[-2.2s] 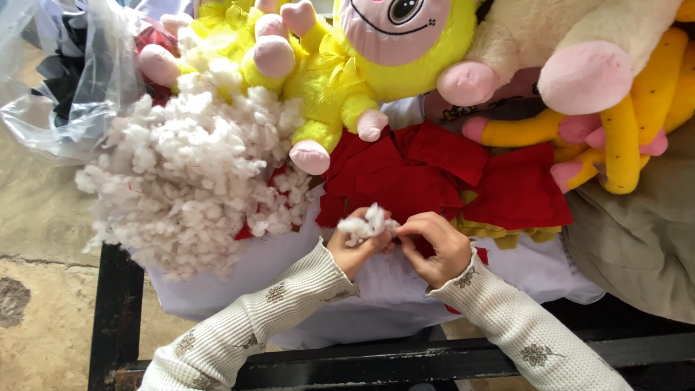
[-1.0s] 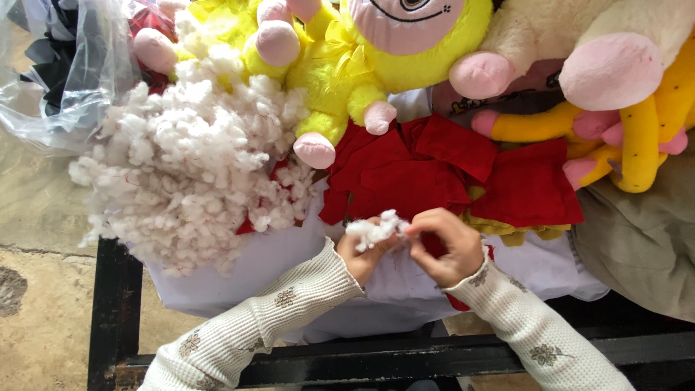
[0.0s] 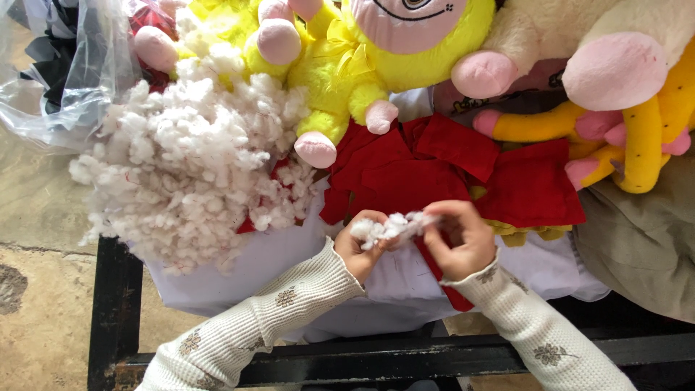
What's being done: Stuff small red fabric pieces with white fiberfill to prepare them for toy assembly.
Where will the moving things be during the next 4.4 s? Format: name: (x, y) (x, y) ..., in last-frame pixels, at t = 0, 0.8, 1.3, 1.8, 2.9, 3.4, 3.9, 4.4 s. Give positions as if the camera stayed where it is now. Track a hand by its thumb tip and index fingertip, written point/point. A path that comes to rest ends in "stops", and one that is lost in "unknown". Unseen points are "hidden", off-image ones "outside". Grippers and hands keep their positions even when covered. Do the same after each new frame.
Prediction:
left hand: (399, 234)/(391, 222) (408, 242)/(398, 222) (411, 244)/(398, 228) (404, 233)/(387, 220) (403, 232)/(390, 221) (389, 227)/(384, 213) (393, 231)/(394, 216) (400, 236)/(394, 212)
right hand: (423, 225)/(427, 213) (415, 229)/(420, 213) (409, 227)/(418, 220) (391, 242)/(400, 227) (399, 237)/(392, 217) (423, 217)/(427, 214) (407, 233)/(412, 205) (408, 231)/(406, 218)

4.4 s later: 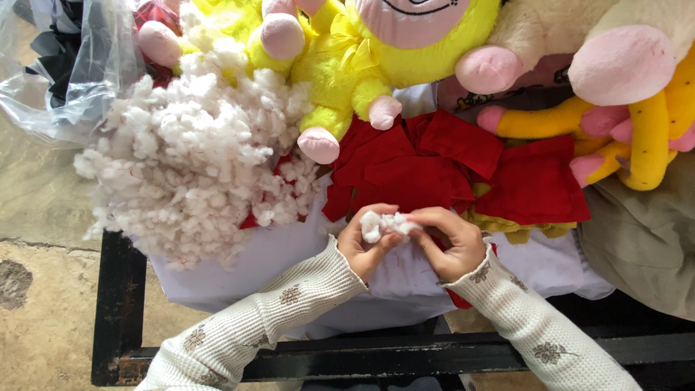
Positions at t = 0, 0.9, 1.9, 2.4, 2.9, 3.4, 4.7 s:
small tuft of white fiberfill: (387, 225) (395, 233) (392, 227) (388, 230) (389, 234) (405, 232) (385, 231)
left hand: (402, 233)/(396, 210) (404, 234)/(404, 236) (403, 233)/(400, 234) (406, 234)/(403, 234) (400, 233)/(403, 234) (401, 236)/(400, 236) (396, 237)/(391, 225)
right hand: (410, 228)/(409, 216) (426, 217)/(427, 215) (421, 214)/(418, 210) (412, 226)/(412, 222) (406, 242)/(401, 237) (445, 205)/(450, 198) (407, 232)/(402, 227)

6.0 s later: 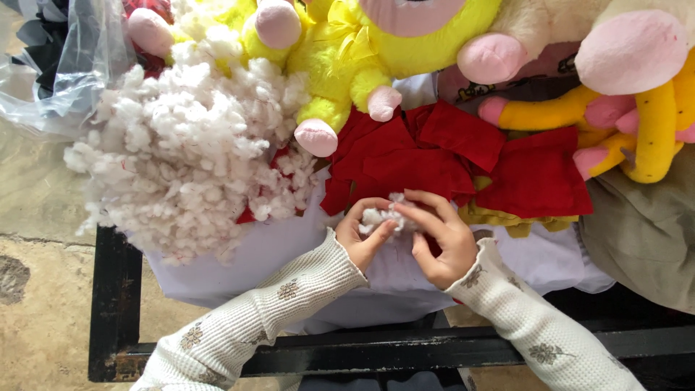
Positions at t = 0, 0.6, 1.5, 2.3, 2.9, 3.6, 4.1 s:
small tuft of white fiberfill: (384, 217) (395, 226) (403, 226) (401, 228) (390, 229) (390, 220) (397, 235)
left hand: (398, 223)/(390, 203) (399, 234)/(398, 222) (402, 241)/(401, 228) (401, 241)/(403, 230) (402, 231)/(399, 215) (399, 228)/(394, 215) (403, 241)/(400, 232)
right hand: (418, 228)/(397, 206) (430, 211)/(431, 206) (433, 214)/(434, 203) (431, 219)/(425, 212) (411, 233)/(402, 223) (413, 230)/(411, 211) (414, 238)/(411, 230)

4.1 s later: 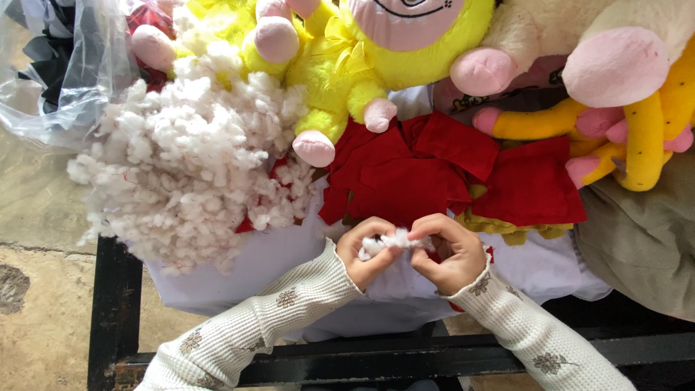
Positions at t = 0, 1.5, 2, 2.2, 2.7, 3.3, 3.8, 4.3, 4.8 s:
small tuft of white fiberfill: (394, 241) (400, 237) (389, 241) (395, 238) (404, 226) (386, 229) (387, 227) (393, 233) (398, 226)
left hand: (401, 247)/(398, 238) (397, 250)/(398, 240) (402, 243)/(401, 228) (405, 244)/(399, 237) (401, 243)/(398, 230) (392, 232)/(387, 208) (395, 233)/(383, 223) (397, 239)/(394, 230) (397, 239)/(394, 230)
right hand: (412, 244)/(409, 236) (428, 230)/(423, 221) (408, 240)/(401, 237) (416, 234)/(410, 230) (437, 211)/(439, 198) (407, 231)/(404, 222) (408, 229)/(403, 221) (412, 232)/(413, 226) (418, 226)/(414, 211)

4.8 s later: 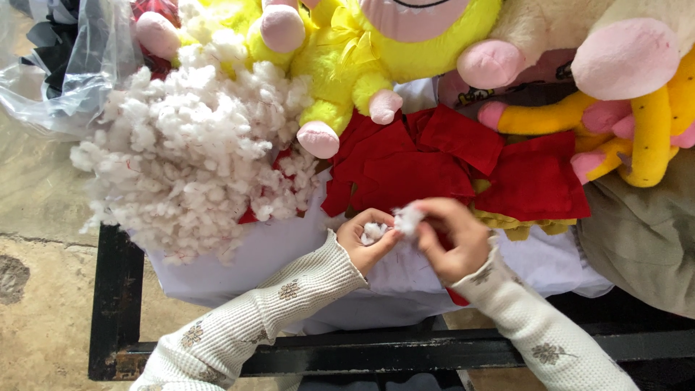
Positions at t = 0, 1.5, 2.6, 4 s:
left hand: (399, 235)/(396, 226) (393, 232)/(395, 206) (403, 234)/(397, 222) (401, 236)/(397, 226)
right hand: (420, 222)/(416, 208) (416, 226)/(403, 217) (409, 236)/(411, 224) (422, 233)/(425, 214)

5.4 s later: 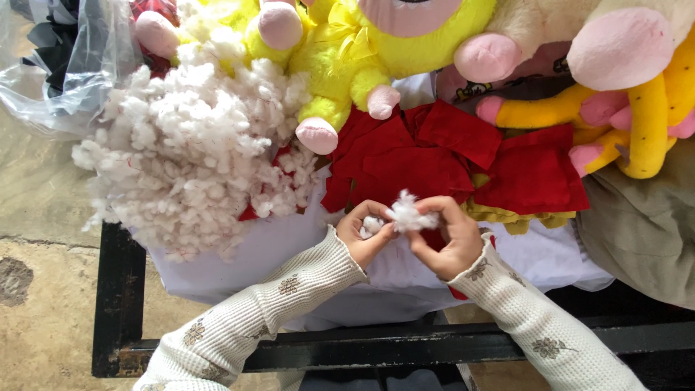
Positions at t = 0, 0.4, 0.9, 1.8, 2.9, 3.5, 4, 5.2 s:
small tuft of white fiberfill: (407, 215) (436, 193) (396, 216) (519, 172) (456, 214) (451, 208) (413, 288) (417, 255)
left hand: (397, 225)/(393, 216) (403, 222)/(397, 207) (397, 217)/(390, 193) (446, 294)/(456, 255) (389, 216)/(346, 186) (380, 223)/(378, 219) (381, 248)/(376, 243) (394, 250)/(393, 243)
right hand: (410, 233)/(415, 212) (441, 204)/(449, 187) (414, 216)/(413, 205) (546, 178)/(539, 161) (469, 219)/(451, 213) (451, 217)/(466, 198) (422, 290)/(407, 286) (410, 263)/(426, 246)

